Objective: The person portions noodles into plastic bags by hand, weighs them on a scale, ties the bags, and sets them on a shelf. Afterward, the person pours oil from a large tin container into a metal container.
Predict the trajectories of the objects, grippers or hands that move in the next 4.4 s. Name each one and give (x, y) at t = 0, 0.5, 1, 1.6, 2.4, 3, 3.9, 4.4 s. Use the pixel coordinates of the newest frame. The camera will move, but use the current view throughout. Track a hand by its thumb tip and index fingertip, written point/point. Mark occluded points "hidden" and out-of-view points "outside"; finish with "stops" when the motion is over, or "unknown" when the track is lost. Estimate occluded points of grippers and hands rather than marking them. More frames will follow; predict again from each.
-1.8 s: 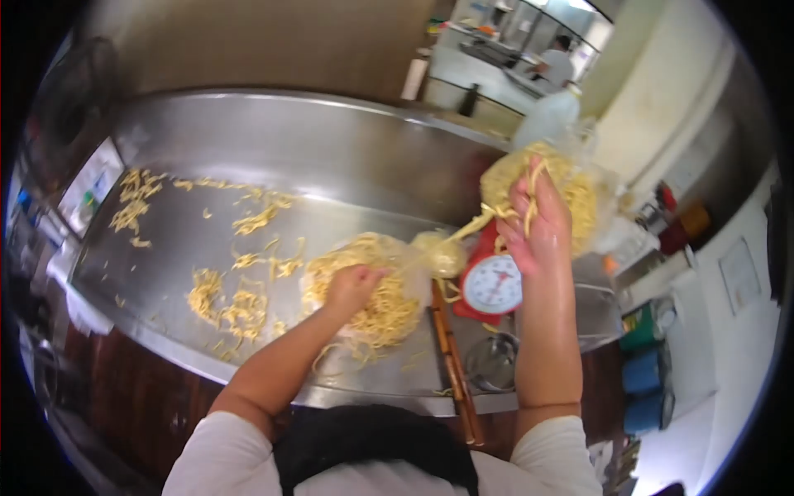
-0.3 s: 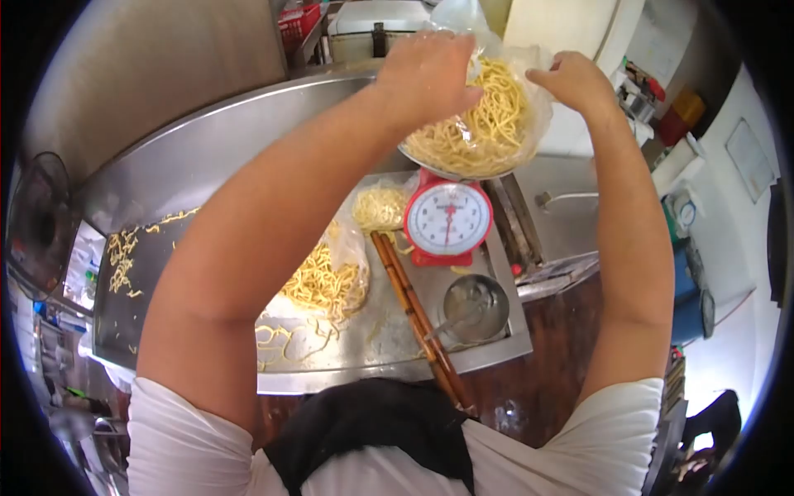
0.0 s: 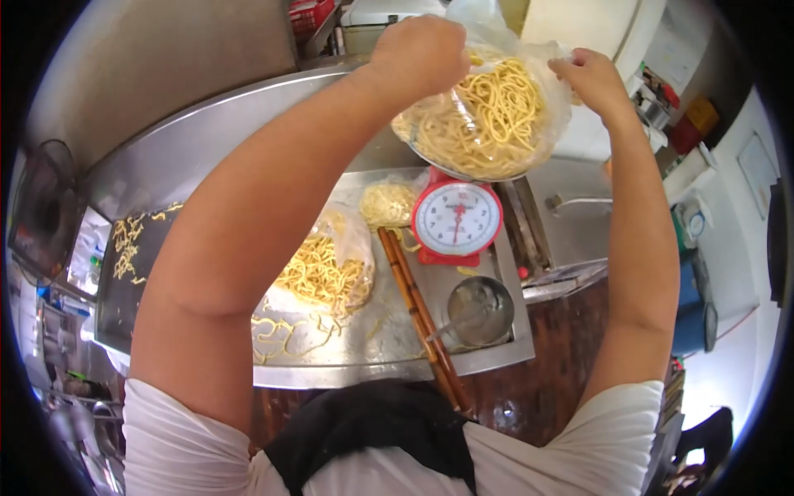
large full plastic bag of noodles: (484, 112) (485, 109) (483, 116) (474, 116) (166, 314) (163, 433) (181, 372) (172, 377)
left hand: (451, 48)/(444, 43) (459, 87)/(447, 62) (470, 90)/(465, 70) (515, 63)/(497, 26) (164, 326)/(223, 296) (204, 368)/(167, 336) (211, 352)/(195, 322) (209, 349)/(197, 328)
right hand: (553, 62)/(565, 74) outside/(534, 5) (508, 126)/(507, 112) (493, 1)/(482, 14) unknown

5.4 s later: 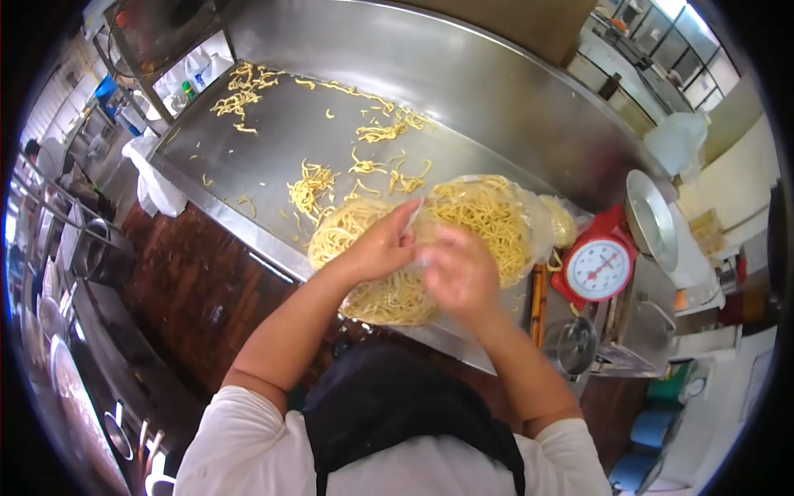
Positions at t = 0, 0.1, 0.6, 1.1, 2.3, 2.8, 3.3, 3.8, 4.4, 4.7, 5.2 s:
large full plastic bag of noodles: (375, 267) (380, 269) (373, 264) (380, 265) (382, 267) (395, 268) (382, 264) (365, 267) (357, 268) (370, 264) (371, 264)
left hand: (415, 246)/(419, 209) (415, 254)/(424, 225) (404, 254)/(417, 217) (325, 234)/(331, 227) (350, 238)/(355, 227) (390, 249)/(396, 221) (386, 249)/(391, 241) (377, 246)/(377, 244) (383, 251)/(385, 213) (387, 257)/(393, 241) (386, 276)/(374, 272)
right hand: (422, 266)/(423, 257) (424, 244)/(427, 236) (417, 237)/(417, 243) (424, 246)/(423, 254) (402, 244)/(408, 254) (401, 252)/(402, 240) (406, 239)/(395, 245) (397, 269)/(411, 271) (388, 250)/(387, 243) (402, 242)/(404, 245) (401, 271)/(393, 262)

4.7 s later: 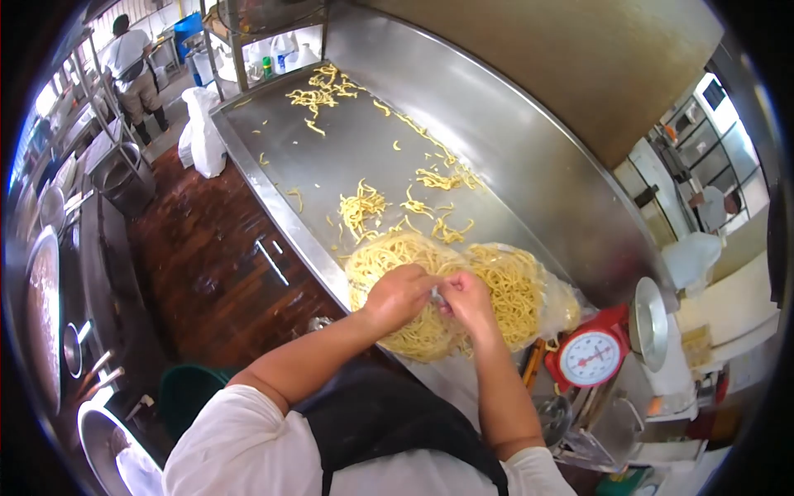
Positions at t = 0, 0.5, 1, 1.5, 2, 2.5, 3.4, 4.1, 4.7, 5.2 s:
large full plastic bag of noodles: (407, 295) (410, 295) (408, 295) (409, 293) (382, 292) (371, 300) hidden hidden hidden hidden
left hand: (426, 293)/(437, 282) (420, 310)/(409, 303) (422, 296)/(414, 295) (410, 294)/(402, 289) (368, 314)/(366, 306) (275, 442)/(273, 433) unknown
right hand: (441, 285)/(440, 288) (434, 309)/(428, 299) (429, 307)/(430, 294) (445, 286)/(450, 282) (420, 304)/(433, 296) (391, 302)/(406, 294) unknown

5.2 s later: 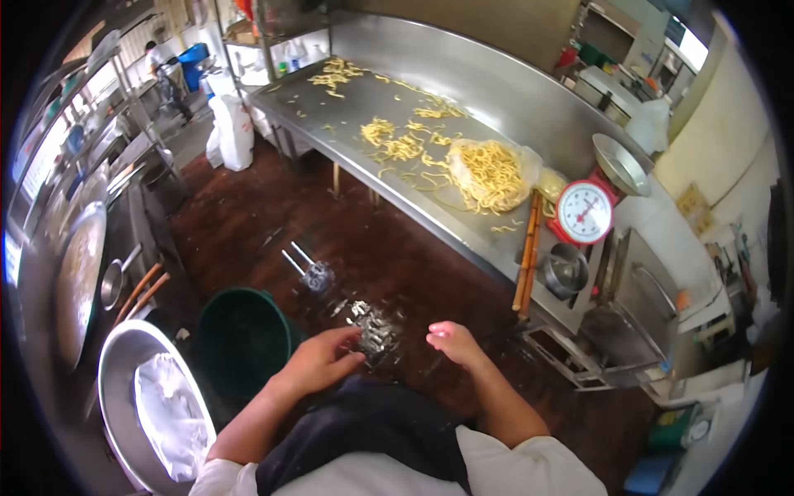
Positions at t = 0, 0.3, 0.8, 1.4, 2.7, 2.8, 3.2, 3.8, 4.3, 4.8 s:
partly filled plastic bag of noodles: (490, 174) (490, 174) (490, 167) (493, 152) (487, 151) (483, 144) (484, 149) (492, 119) (480, 127) (468, 130)
few loose noodle strands: hidden hidden hidden hidden hidden hidden (527, 215) (548, 245) (524, 207) (535, 148)
left hand: (356, 358)/(355, 333) (400, 285)/(403, 269) (459, 151)/(447, 146) (477, 147)/(474, 141) (466, 107)/(474, 113) (478, 128)/(485, 138) (490, 140)/(490, 146) (467, 85)/(468, 90) (458, 111)/(456, 117) (443, 117)/(442, 124)
right hand: (428, 338)/(431, 330) (466, 246)/(469, 244) (479, 192)/(496, 197) (492, 151)/(494, 155) (521, 175)/(533, 176) (503, 174)/(510, 179) (544, 208)/(549, 213) (555, 235)/(560, 241) (528, 189)/(532, 198) (543, 133)/(540, 142)

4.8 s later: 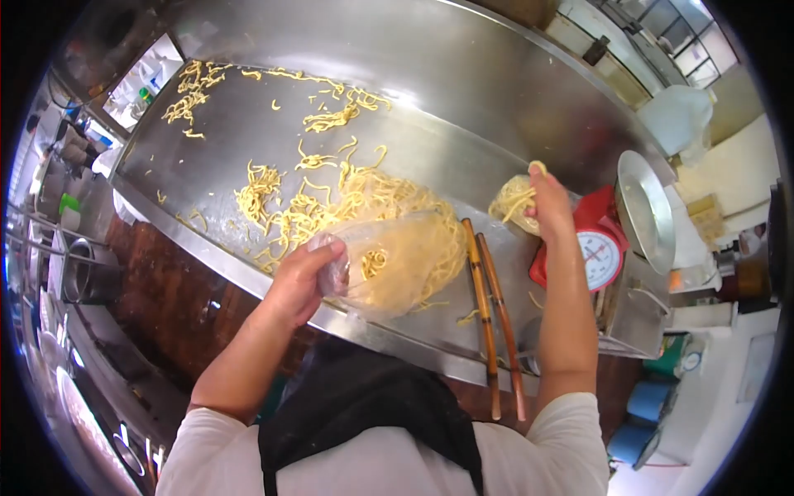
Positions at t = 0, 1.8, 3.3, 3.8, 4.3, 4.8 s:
partly filled plastic bag of noodles: (397, 246) (394, 245) (643, 181) (646, 188) (649, 195) (653, 204)
left hand: (339, 242)/(343, 250) (396, 241)/(398, 255) unknown
right hand: (535, 169)/(528, 182) outside (458, 490)/(453, 487) unknown

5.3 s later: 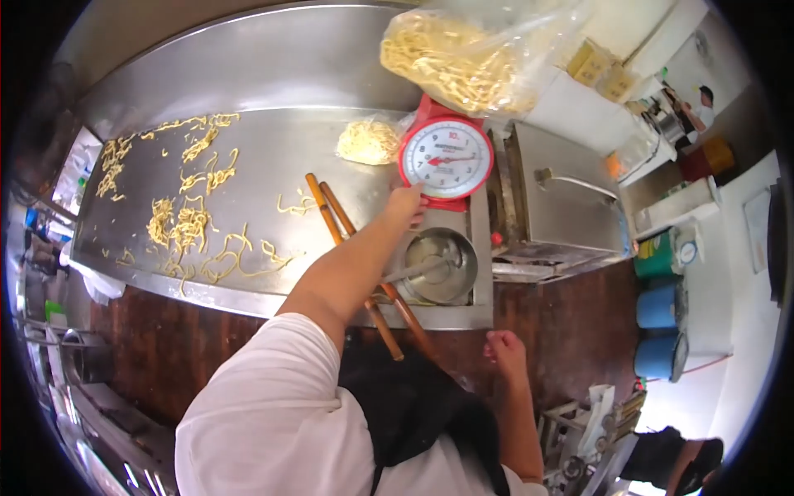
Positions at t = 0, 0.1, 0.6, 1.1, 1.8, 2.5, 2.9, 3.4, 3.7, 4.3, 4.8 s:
round metal pot with ladle: (439, 265) (439, 265) (439, 265) (448, 256) (576, 269) (593, 252) (614, 250) (647, 273) (660, 244) (659, 221) (656, 259)
pair of long wooden chopsticks: (365, 273) (365, 273) (365, 273) (384, 266) (405, 273) (436, 273) (436, 273) (436, 273) (436, 273) (436, 273) hidden
left hand: (422, 183)/(422, 197) (422, 187)/(422, 201) (383, 258)/(362, 228) (382, 258)/(355, 242) (398, 219)/(356, 197) (346, 139)/(332, 133) (502, 166)/(497, 168) (643, 272)/(630, 272) (656, 247)/(647, 241) (662, 229)/(651, 221) (661, 271)/(650, 268)
right hand: (491, 333)/(490, 339) (487, 323)/(486, 328) (467, 278)/(467, 278) (479, 265)/(477, 265) (596, 277)/(588, 268) (613, 269)/(607, 259) (628, 266)/(621, 258) (655, 279)/(649, 274) (671, 249)/(665, 247) (649, 248)/(648, 250) (655, 234)/(653, 235)

